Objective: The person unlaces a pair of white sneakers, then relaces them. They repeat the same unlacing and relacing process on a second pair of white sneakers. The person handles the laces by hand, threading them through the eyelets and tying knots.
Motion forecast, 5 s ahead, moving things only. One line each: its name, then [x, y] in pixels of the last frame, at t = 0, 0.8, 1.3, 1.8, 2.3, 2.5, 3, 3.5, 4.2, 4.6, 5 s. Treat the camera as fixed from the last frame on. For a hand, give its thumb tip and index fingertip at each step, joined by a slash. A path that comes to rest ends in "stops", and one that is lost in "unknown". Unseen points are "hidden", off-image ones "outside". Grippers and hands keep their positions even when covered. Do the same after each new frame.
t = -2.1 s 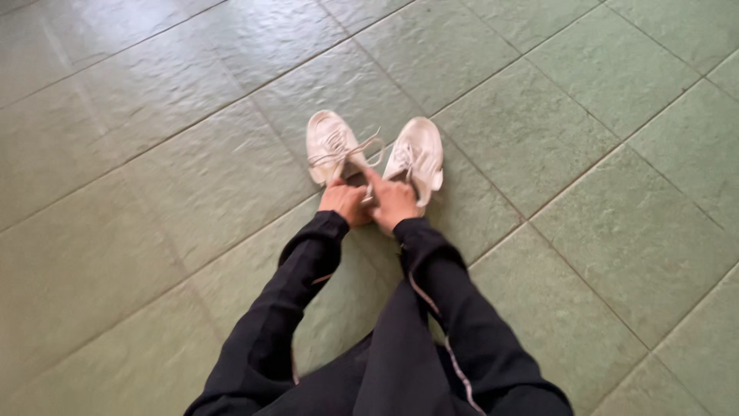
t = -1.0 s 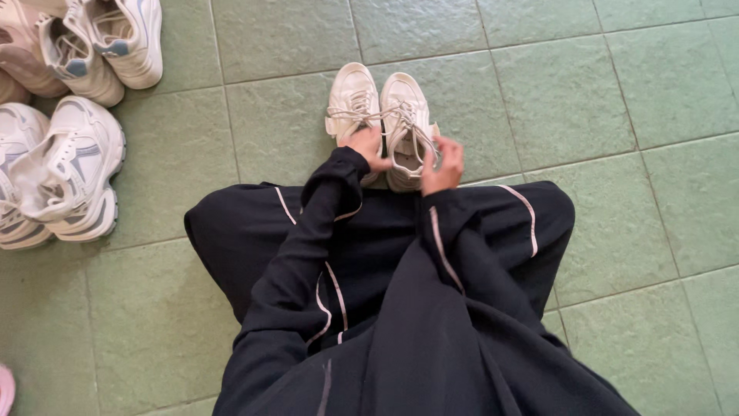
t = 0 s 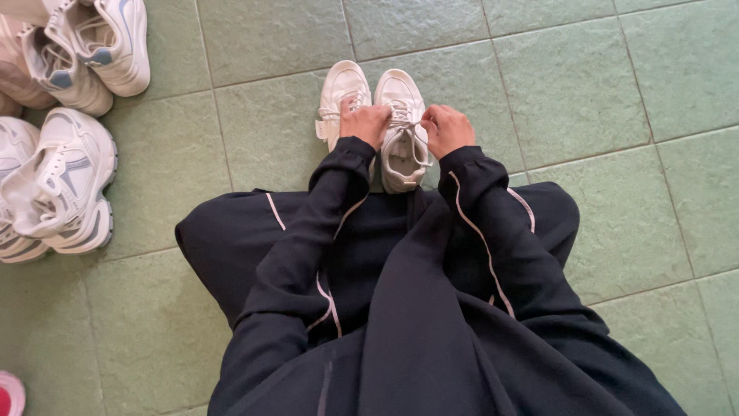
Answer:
white sneaker: [401, 129] [401, 129] [401, 129] [396, 137] [393, 145] [394, 148] [394, 148] [390, 146] [393, 143] [394, 146] [396, 148]
white shoelace: [403, 124] [388, 133] [399, 133] [397, 120] [396, 134] [395, 136] [394, 141] [387, 135] [386, 134] [394, 134] [404, 131]
left hand: [386, 119]/[386, 116] [345, 122]/[340, 121] unknown
right hand: [422, 121]/[424, 121] [426, 121]/[431, 121] [499, 35]/[503, 40] [405, 146]/[403, 133] [408, 144]/[412, 134] [447, 90]/[449, 93] [517, 63]/[542, 57] [397, 149]/[396, 143] [403, 135]/[399, 129] [416, 137]/[407, 119] [443, 108]/[443, 105]

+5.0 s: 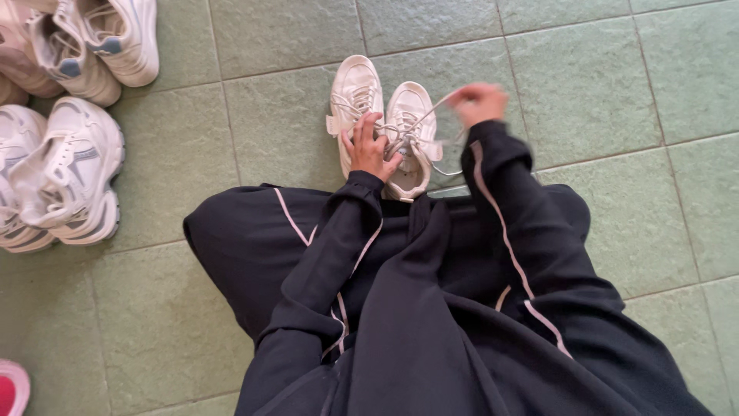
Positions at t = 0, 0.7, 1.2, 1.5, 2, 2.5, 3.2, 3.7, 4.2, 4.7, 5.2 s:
white shoelace: [416, 125] [415, 135] [415, 144] [410, 138] [403, 134] [398, 127] [399, 132] [397, 135] [404, 131] stops
left hand: [399, 157]/[387, 152] [411, 147]/[413, 132] [404, 128]/[406, 124] [400, 119]/[404, 106] [389, 114]/[401, 96] [361, 57]/[357, 51] [376, 65]/[379, 55] [404, 111]/[402, 98] [399, 154]/[397, 134] [399, 150]/[395, 137] [404, 155]/[414, 153]
right hand: [456, 102]/[456, 100] [411, 150]/[423, 137] [415, 162]/[419, 154] [410, 161]/[415, 153] [410, 166]/[412, 157] [412, 166]/[415, 157] [408, 166]/[413, 156] [409, 134]/[410, 129] [410, 125]/[414, 121] [408, 128]/[405, 124] [412, 125]/[411, 119]

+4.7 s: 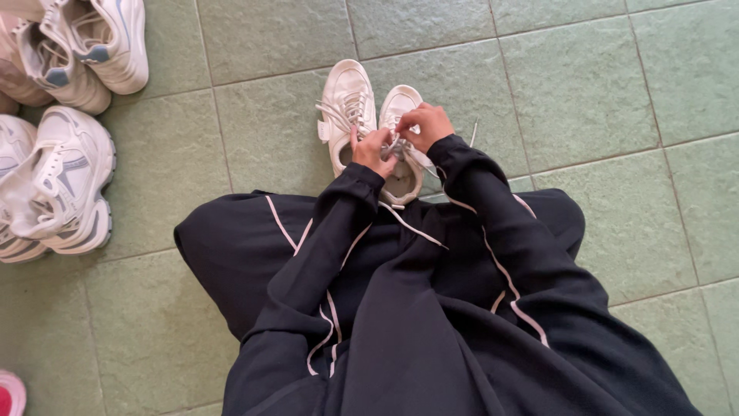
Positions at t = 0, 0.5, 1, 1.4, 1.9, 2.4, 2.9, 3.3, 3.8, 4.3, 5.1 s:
left hand: [394, 154]/[389, 141] [399, 159]/[409, 157] [394, 163]/[408, 148] [389, 155]/[381, 139] [391, 158]/[388, 139] [387, 132]/[388, 131] [379, 109]/[364, 116] [390, 131]/[386, 123] [390, 164]/[406, 160] [393, 160]/[388, 133] [391, 156]/[397, 147]
right hand: [402, 132]/[399, 128] [407, 129]/[405, 122] [412, 128]/[401, 119] [420, 110]/[420, 109] [421, 111]/[414, 105] [412, 164]/[422, 153] [394, 149]/[407, 140] [423, 74]/[418, 70] [421, 96]/[417, 90] [432, 120]/[432, 116] [457, 118]/[448, 94]

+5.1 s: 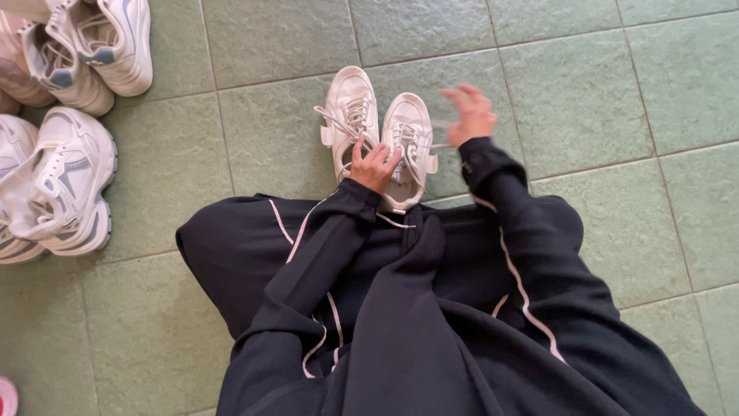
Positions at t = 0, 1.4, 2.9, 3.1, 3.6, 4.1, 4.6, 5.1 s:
white shoelace: [410, 140] [410, 151] [403, 146] [405, 134] [385, 130] [406, 148] [404, 143] [400, 143]
left hand: [390, 157]/[397, 148] [404, 135]/[409, 132] [412, 111]/[409, 116] [380, 34]/[376, 36] [323, 45]/[321, 43] [403, 142]/[399, 132] [392, 169]/[384, 143] [393, 168]/[384, 144]
right hand: [456, 121]/[448, 97] [409, 177]/[417, 160] [409, 178]/[412, 165] [408, 179]/[413, 167] [405, 178]/[411, 168] [469, 105]/[461, 97] [412, 126]/[411, 126] [411, 136]/[401, 127]

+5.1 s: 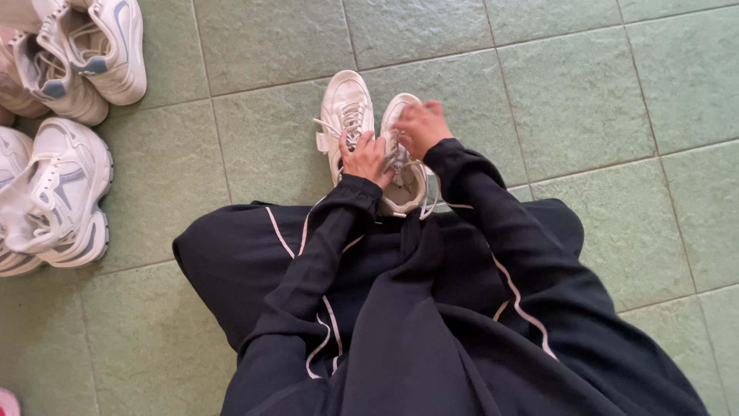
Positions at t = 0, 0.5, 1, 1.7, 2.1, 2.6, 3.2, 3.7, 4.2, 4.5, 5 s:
white shoelace: [400, 146] [405, 139] [444, 149] [416, 149] [412, 151] [407, 147] [397, 139] [401, 145] [405, 124] [409, 155] [408, 151]
left hand: [393, 171]/[383, 147] [394, 171]/[385, 149] [395, 173]/[384, 146] [411, 126]/[410, 131] [409, 130]/[411, 130] [417, 119]/[426, 121] [371, 74]/[368, 66] [398, 105]/[399, 107] [400, 68]/[410, 54] [397, 162]/[396, 140] [397, 163]/[386, 124]
right hand: [410, 139]/[400, 130] [433, 138]/[415, 120] [523, 83]/[520, 81] [411, 155]/[417, 145] [413, 174]/[418, 153] [416, 174]/[420, 151] [413, 175]/[417, 156] [412, 178]/[414, 157] [411, 171]/[416, 158] [446, 127]/[437, 118] [406, 133]/[406, 133]

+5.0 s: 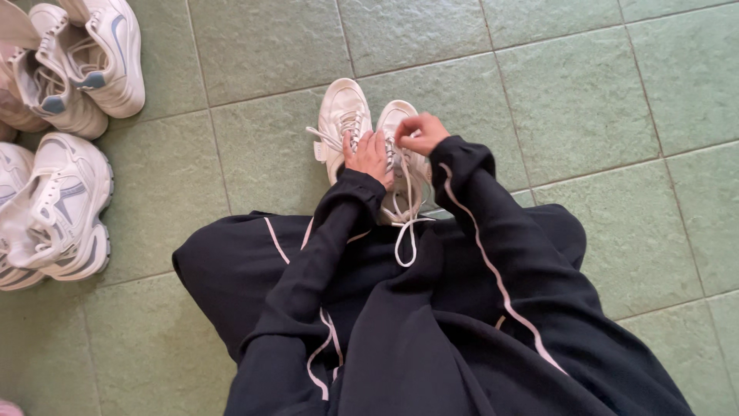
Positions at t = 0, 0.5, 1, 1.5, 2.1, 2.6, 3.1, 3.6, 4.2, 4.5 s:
white shoelace: [403, 159] [404, 158] [408, 156] [427, 146] [443, 138] [443, 131] [426, 134] [411, 144] [425, 92] [414, 112]
left hand: [393, 171]/[381, 132] [392, 167]/[386, 137] [393, 169]/[388, 140] [394, 169]/[390, 142] [395, 168]/[391, 141] [398, 169]/[390, 138] [402, 141]/[400, 136] [413, 126]/[409, 125] [428, 137]/[425, 113] [401, 170]/[384, 140]
right hand: [402, 141]/[402, 141] [403, 137]/[401, 135] [419, 133]/[411, 120] [463, 112]/[463, 90] [502, 84]/[499, 65] [488, 96]/[487, 92] [409, 154]/[412, 144] [417, 109]/[407, 106] [473, 21]/[462, 19] [447, 102]/[453, 94]

